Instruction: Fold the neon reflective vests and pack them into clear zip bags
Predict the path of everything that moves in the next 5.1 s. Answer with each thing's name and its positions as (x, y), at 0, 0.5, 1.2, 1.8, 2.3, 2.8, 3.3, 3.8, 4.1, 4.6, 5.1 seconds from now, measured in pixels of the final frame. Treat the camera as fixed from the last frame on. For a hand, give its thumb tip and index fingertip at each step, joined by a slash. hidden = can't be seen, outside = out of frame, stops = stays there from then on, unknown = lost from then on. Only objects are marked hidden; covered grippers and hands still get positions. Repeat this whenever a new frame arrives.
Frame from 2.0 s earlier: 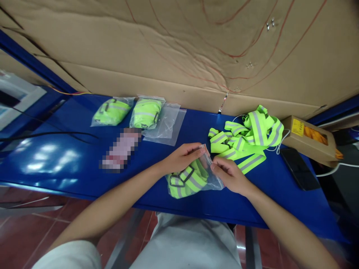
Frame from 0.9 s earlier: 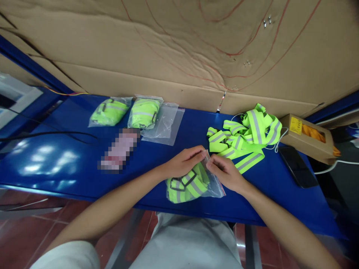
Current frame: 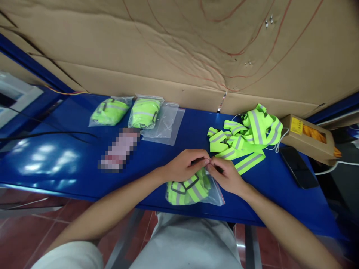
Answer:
clear zip bag with folded neon vest: (191, 185) (193, 179) (190, 171) (205, 152) (142, 101) (125, 102) stops
neon reflective strap vest: (262, 126) (262, 126) (262, 126) (262, 126) (262, 126) (262, 126) (262, 126) (256, 125) (219, 151) (201, 162) (205, 169)
left hand: (211, 162)/(209, 168) (206, 151)/(205, 155) (199, 140)/(198, 146) (205, 171)/(207, 134) (147, 106)/(134, 88) (179, 129)/(177, 116) (176, 126)/(177, 119) (186, 131)/(189, 129) (202, 151)/(200, 123) (176, 152)/(199, 144) (199, 168)/(210, 161)
right hand: (207, 166)/(216, 174) (208, 164)/(218, 173) (210, 162)/(222, 172) (230, 145)/(223, 152) (213, 157)/(209, 156) (210, 158)/(207, 160) (235, 143)/(232, 139) (262, 135)/(260, 127) (225, 170)/(217, 164) (197, 213)/(189, 186) (228, 144)/(231, 138)

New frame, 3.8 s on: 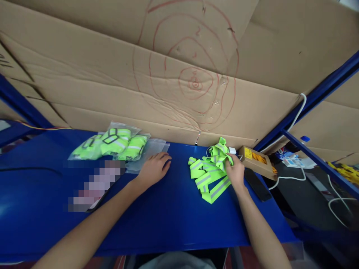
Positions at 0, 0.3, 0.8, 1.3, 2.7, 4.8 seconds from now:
neon reflective strap vest: (222, 154) (197, 175) (183, 187) (187, 195) (190, 185) (200, 153)
neon reflective strap vest: (206, 178) (206, 178) (206, 178) (206, 178) (206, 178) (226, 173)
left hand: (170, 162)/(173, 160) (184, 178)/(182, 155) (161, 181)/(182, 172) (182, 194)/(191, 187) (181, 181)/(184, 182) unknown
right hand: (227, 161)/(225, 155) (203, 190)/(196, 185) (181, 236)/(174, 209) (205, 170)/(206, 165) (194, 190)/(196, 183) (206, 151)/(207, 149)

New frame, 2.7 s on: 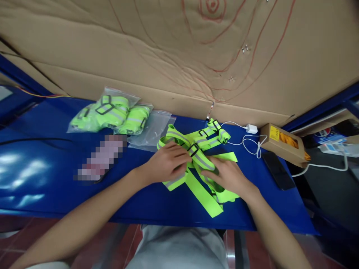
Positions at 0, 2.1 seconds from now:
neon reflective strap vest: (197, 166) (213, 132)
neon reflective strap vest: (212, 135) (259, 166)
right hand: (202, 171)/(205, 163) (223, 129)/(224, 126)

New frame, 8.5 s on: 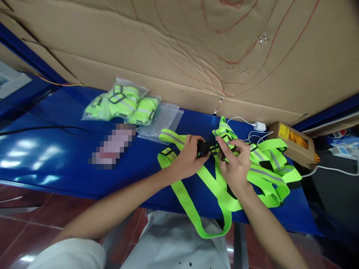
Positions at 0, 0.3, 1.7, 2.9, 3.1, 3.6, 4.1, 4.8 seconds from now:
neon reflective strap vest: (206, 173) (208, 173) (208, 175) (207, 172) (208, 172) (210, 170) (214, 172) (212, 169)
left hand: (208, 153)/(205, 143) (207, 154)/(206, 138) (212, 157)/(209, 138) (203, 151)/(207, 128) (206, 156)/(215, 133) (213, 172)/(214, 126) (209, 162)/(211, 149) (206, 177)/(219, 151)
right hand: (226, 154)/(217, 138) (227, 153)/(219, 138) (231, 153)/(224, 136) (210, 159)/(217, 135) (210, 167)/(221, 133) (220, 165)/(218, 148) (229, 165)/(222, 158) (231, 140)/(220, 117)

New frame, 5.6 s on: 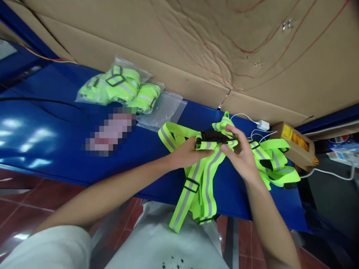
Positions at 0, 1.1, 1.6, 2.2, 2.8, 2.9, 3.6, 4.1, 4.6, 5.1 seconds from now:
neon reflective strap vest: (203, 163) (204, 168) (203, 167) (206, 163) (210, 168) (209, 168) (207, 168) (202, 168) (210, 163) (210, 163)
left hand: (219, 153)/(222, 140) (223, 173)/(224, 164) (220, 178)/(217, 178) (223, 161)/(221, 153) (221, 171)/(219, 165) (221, 173)/(217, 170) (220, 171)/(219, 164) (220, 174)/(220, 167) (225, 171)/(226, 152) (224, 174)/(224, 168)
right hand: (218, 147)/(221, 129) (217, 153)/(213, 139) (218, 146)/(224, 157) (221, 148)/(225, 143) (230, 152)/(224, 145) (230, 149)/(224, 144) (219, 152)/(216, 147) (206, 165)/(205, 150) (215, 154)/(215, 146) (217, 139)/(220, 144)

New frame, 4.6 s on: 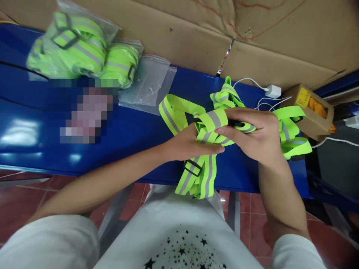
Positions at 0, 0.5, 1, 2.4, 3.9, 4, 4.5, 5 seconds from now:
neon reflective strap vest: (208, 142) (208, 141) (210, 142) (206, 146) (249, 99) (241, 103) (233, 114) (211, 130)
left hand: (226, 150)/(228, 128) (225, 153)/(225, 146) (228, 151)/(225, 143) (223, 151)/(225, 131) (234, 116)/(229, 99) (246, 131)/(237, 120) (207, 91)/(205, 80) (211, 107)/(213, 115)
right hand: (214, 130)/(213, 120) (216, 111)/(219, 118) (221, 116)/(221, 114) (216, 135)/(216, 114) (277, 57)/(303, 28) (267, 54)/(287, 29) (258, 66)/(264, 50) (224, 84)/(228, 78)

